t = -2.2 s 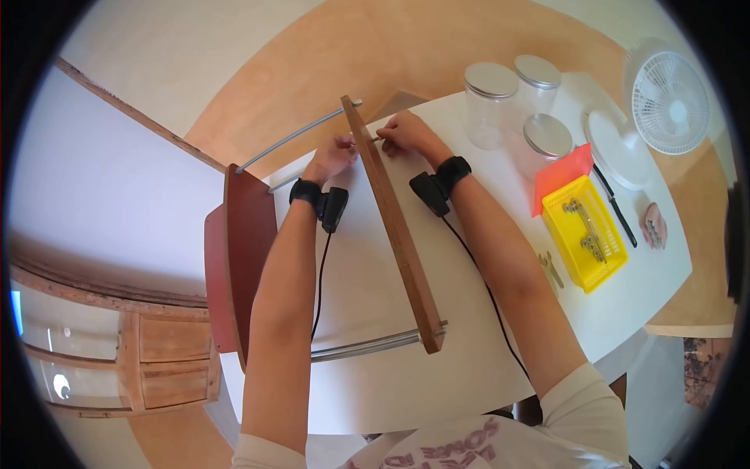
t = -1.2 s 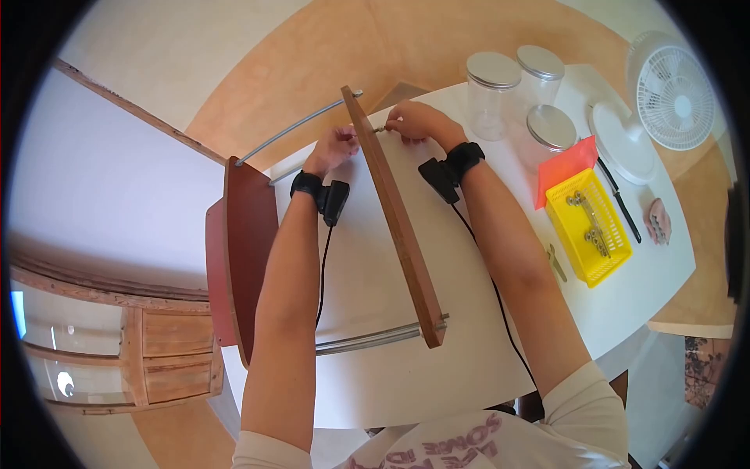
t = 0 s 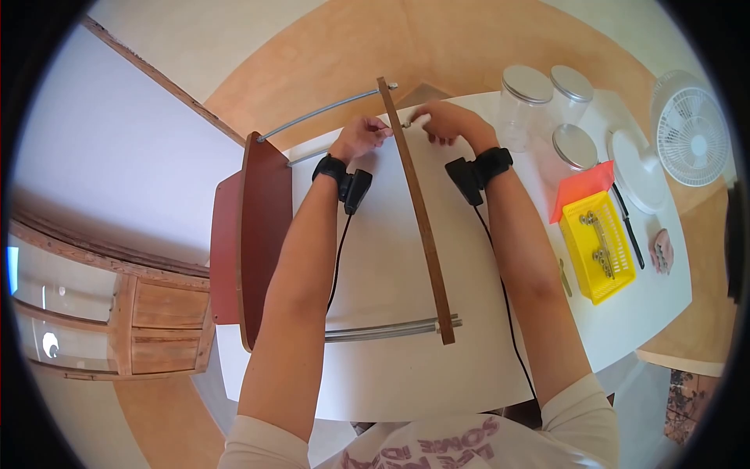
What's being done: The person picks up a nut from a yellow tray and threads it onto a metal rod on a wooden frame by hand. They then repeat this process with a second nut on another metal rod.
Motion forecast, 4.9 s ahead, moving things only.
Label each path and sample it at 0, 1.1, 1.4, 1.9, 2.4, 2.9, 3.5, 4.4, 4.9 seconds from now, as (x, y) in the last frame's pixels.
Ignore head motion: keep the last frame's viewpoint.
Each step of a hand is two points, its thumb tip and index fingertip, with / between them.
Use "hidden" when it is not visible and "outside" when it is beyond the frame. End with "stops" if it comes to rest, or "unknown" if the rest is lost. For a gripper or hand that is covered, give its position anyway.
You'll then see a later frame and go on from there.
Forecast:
left hand: (390, 132)/(387, 139) (390, 132)/(386, 138) (389, 131)/(388, 137) (388, 136)/(384, 135) (344, 209)/(339, 188) (349, 405)/(358, 393) (363, 383)/(371, 373) (361, 381)/(369, 372) (366, 375)/(375, 371)
right hand: (424, 121)/(405, 114) (405, 126)/(409, 123) (403, 124)/(413, 125) (409, 121)/(418, 131) (489, 176)/(494, 182) (593, 272)/(592, 258) (584, 276)/(584, 259) (585, 244)/(584, 236) (555, 295)/(550, 293)

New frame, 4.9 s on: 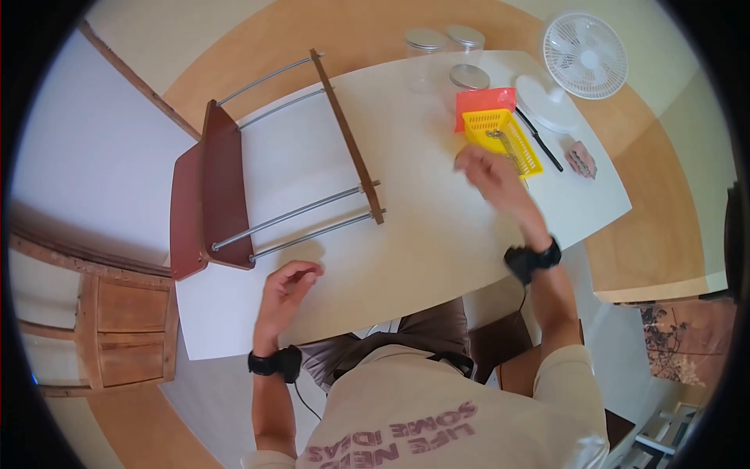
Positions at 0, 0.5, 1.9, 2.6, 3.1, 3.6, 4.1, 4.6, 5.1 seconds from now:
small metal nut: hidden (347, 269) (380, 184) (388, 189) hidden hidden hidden hidden hidden
small metal nut: hidden hidden hidden hidden (324, 296) (354, 327) (369, 336) (384, 344) (398, 352)
left hand: (311, 275)/(319, 271) (347, 258)/(377, 251) (325, 218)/(320, 198) (319, 209)/(321, 199) (337, 281)/(337, 267) (368, 311)/(373, 301) (390, 340)/(390, 336) (407, 348)/(407, 346) (395, 351)/(405, 338)
right hand: (462, 166)/(459, 170) (352, 274)/(353, 263) (388, 180)/(380, 174) (385, 165)/(390, 195) (460, 240)/(456, 243) (454, 311)/(455, 303) (439, 347)/(440, 334) (413, 365)/(419, 354) (400, 361)/(401, 351)

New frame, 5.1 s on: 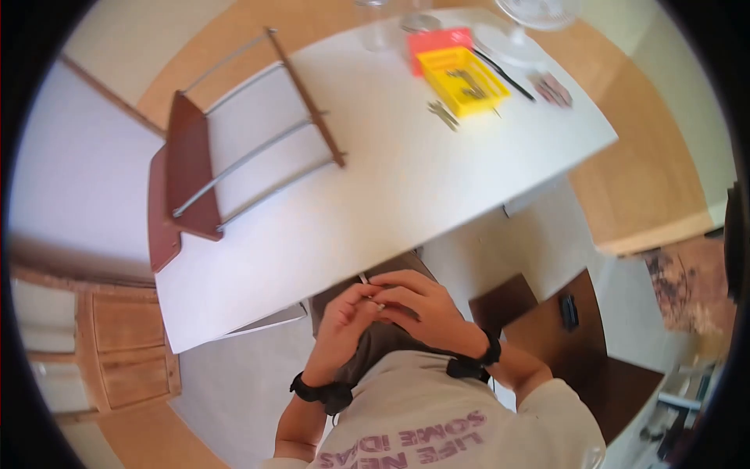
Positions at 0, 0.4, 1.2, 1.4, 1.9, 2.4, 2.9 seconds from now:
small metal nut: (377, 304) (382, 147) (328, 112) (331, 112) (335, 110) (324, 112) (323, 116)
left hand: (373, 303)/(385, 289) (247, 245)/(245, 224) (240, 163)/(240, 160) stops
right hand: (381, 315)/(379, 300) (384, 156)/(379, 143) (329, 106)/(336, 121) (323, 95)/(343, 127) (340, 109)/(338, 134) (337, 110)/(328, 105) (324, 111)/(333, 129)

